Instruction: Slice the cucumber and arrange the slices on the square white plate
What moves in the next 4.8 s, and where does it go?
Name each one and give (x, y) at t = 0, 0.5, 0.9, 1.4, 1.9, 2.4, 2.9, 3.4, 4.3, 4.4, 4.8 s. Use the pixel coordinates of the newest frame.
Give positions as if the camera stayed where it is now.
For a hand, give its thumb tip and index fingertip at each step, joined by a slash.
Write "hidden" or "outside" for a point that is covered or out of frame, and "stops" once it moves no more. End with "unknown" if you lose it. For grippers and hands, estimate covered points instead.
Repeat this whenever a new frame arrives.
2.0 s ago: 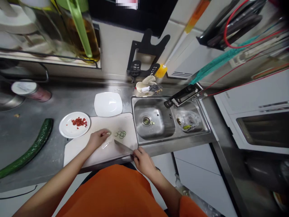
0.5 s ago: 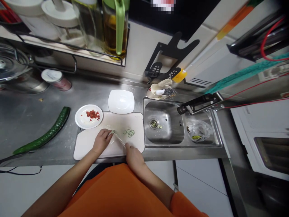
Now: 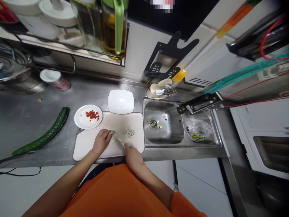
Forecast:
kitchen knife: (121, 142) (121, 142) (124, 145) (131, 148) (133, 149) (133, 149) (128, 146) (124, 145) (123, 144) (123, 145) (128, 149)
thin cucumber slice: (112, 132) (113, 132) (112, 132) (109, 131) (104, 130) stops
thin cucumber slice: hidden hidden hidden hidden hidden (129, 133) (115, 133) stops
left hand: (112, 134)/(112, 131) (111, 134)/(112, 131) (112, 134)/(112, 130) (108, 132)/(108, 132) (124, 132)/(126, 129) (128, 132)/(129, 133) (114, 133)/(114, 133) stops
right hand: (130, 150)/(126, 148) (129, 151)/(124, 148) (131, 156)/(128, 152) (142, 160)/(136, 154) (145, 162)/(138, 156) (145, 162)/(138, 157) (139, 157)/(133, 153) (134, 154)/(129, 151) (131, 155)/(126, 151) (131, 156)/(127, 152) (137, 160)/(133, 155)

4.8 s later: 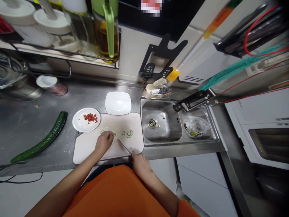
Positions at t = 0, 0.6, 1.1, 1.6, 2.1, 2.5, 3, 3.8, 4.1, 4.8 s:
kitchen knife: (127, 149) (127, 148) (132, 149) (133, 149) (129, 147) (124, 144) (124, 144) (126, 147) (128, 148) (130, 149)
thin cucumber slice: (114, 134) (102, 132) (102, 132) (102, 132) (102, 132) (102, 132) (102, 132) (102, 132) (102, 132) hidden
thin cucumber slice: hidden hidden hidden (128, 134) (114, 134) (114, 134) (115, 134) (114, 134) (111, 133) (102, 132)
left hand: (112, 136)/(113, 135) (100, 133)/(100, 133) (122, 134)/(124, 131) (127, 135)/(127, 136) (113, 136)/(113, 134) (113, 136)/(114, 134) (114, 135)/(114, 134) (114, 135)/(114, 135) (109, 134)/(108, 136) (119, 133)/(120, 131)
right hand: (137, 159)/(132, 155) (139, 159)/(133, 154) (145, 162)/(138, 158) (145, 162)/(139, 158) (140, 158)/(135, 154) (133, 152)/(129, 149) (132, 152)/(128, 150) (136, 157)/(131, 154) (140, 159)/(134, 155) (143, 159)/(136, 157)

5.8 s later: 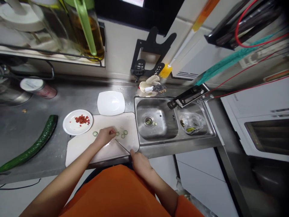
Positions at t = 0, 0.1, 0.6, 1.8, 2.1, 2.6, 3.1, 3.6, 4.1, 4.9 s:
kitchen knife: (125, 148) (124, 147) (121, 145) (120, 146) (123, 147) (123, 147) (124, 150) (124, 150) (122, 147) (117, 143)
thin cucumber slice: (116, 132) (111, 135) (109, 135) (109, 135) (108, 134) (96, 133) stops
thin cucumber slice: hidden hidden hidden hidden hidden hidden (123, 136) (123, 136) (109, 134) (109, 134)
left hand: (115, 134)/(115, 134) (111, 135)/(111, 135) (108, 137)/(108, 135) (108, 136)/(109, 134) (106, 135)/(105, 137) (93, 134)/(93, 134) (122, 135)/(122, 136) (122, 136)/(122, 137) (107, 134)/(108, 135) (108, 135)/(108, 133)
right hand: (137, 159)/(132, 156) (136, 158)/(131, 154) (131, 154)/(126, 150) (131, 155)/(126, 153) (134, 158)/(128, 155) (135, 157)/(129, 154) (135, 156)/(130, 155) (135, 157)/(130, 156) (134, 156)/(129, 153) (126, 150)/(122, 148)

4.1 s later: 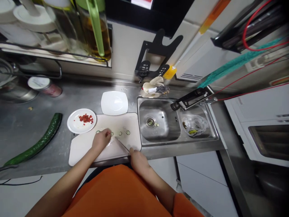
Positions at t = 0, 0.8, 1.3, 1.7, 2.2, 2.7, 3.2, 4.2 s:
kitchen knife: (125, 147) (120, 143) (119, 143) (124, 146) (124, 146) (124, 148) (124, 150) (123, 145)
thin cucumber slice: (112, 134) (112, 134) (112, 134) (112, 134) (98, 133) stops
thin cucumber slice: (128, 133) (128, 133) (128, 133) (128, 133) (128, 133) (128, 133) (128, 133) (112, 135)
left hand: (110, 134)/(110, 135) (110, 135)/(111, 133) (110, 135)/(111, 133) (110, 135)/(110, 136) (96, 133)/(96, 134) (119, 131)/(120, 129) (128, 133)/(128, 134) (110, 137)/(110, 135)
right hand: (136, 157)/(131, 153) (129, 150)/(125, 148) (128, 151)/(124, 149) (135, 157)/(129, 153) (136, 157)/(129, 150) (135, 157)/(130, 154) (134, 157)/(130, 154) (134, 156)/(128, 152)

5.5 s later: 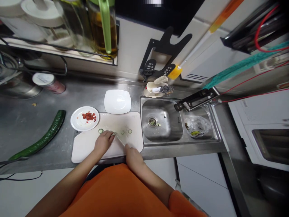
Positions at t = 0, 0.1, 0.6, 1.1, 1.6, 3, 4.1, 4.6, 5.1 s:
kitchen knife: (122, 143) (122, 143) (127, 146) (127, 146) (127, 146) (128, 140) (123, 142) (126, 145) (126, 145)
thin cucumber slice: (115, 133) (115, 133) (114, 133) (104, 131) hidden (101, 131) (101, 131) (101, 131) hidden
thin cucumber slice: (130, 131) (130, 131) (130, 131) (130, 131) (130, 131) (115, 132) (115, 133) (115, 133) (103, 131)
left hand: (114, 135)/(114, 134) (114, 135)/(114, 134) (113, 134)/(114, 134) (104, 133)/(103, 133) (110, 129)/(111, 127) (114, 132)/(114, 134) (114, 134)/(114, 133) (114, 133)/(114, 133) (103, 132)/(102, 132)
right hand: (131, 151)/(127, 150) (130, 151)/(126, 149) (137, 158)/(132, 154) (138, 158)/(132, 154) (138, 157)/(132, 154) (137, 152)/(132, 147) (132, 151)/(127, 148) (136, 157)/(131, 153) (138, 158)/(132, 152)

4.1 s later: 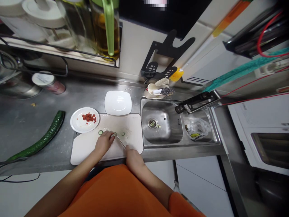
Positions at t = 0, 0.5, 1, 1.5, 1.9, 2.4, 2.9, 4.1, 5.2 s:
kitchen knife: (123, 144) (126, 147) (126, 147) (126, 148) (127, 149) (127, 147) (123, 144) (122, 142) (126, 146)
thin cucumber slice: (115, 134) (115, 134) (103, 133) (102, 132) (101, 132) (101, 132) (101, 132) (101, 132) hidden
thin cucumber slice: (123, 134) (123, 134) (123, 134) (123, 134) (123, 134) (115, 130) (114, 132) (114, 132) (101, 132)
left hand: (114, 135)/(114, 134) (114, 135)/(115, 134) (103, 134)/(102, 134) (110, 132)/(112, 128) (124, 134)/(123, 136) (114, 131)/(115, 131) (113, 133)/(114, 133) (113, 133)/(114, 134) (101, 135)/(102, 130)
right hand: (132, 154)/(127, 150) (136, 159)/(131, 155) (138, 160)/(132, 154) (138, 159)/(132, 154) (137, 159)/(132, 155) (138, 159)/(132, 154) (132, 153)/(128, 149) (130, 155)/(126, 149) (135, 157)/(130, 149)

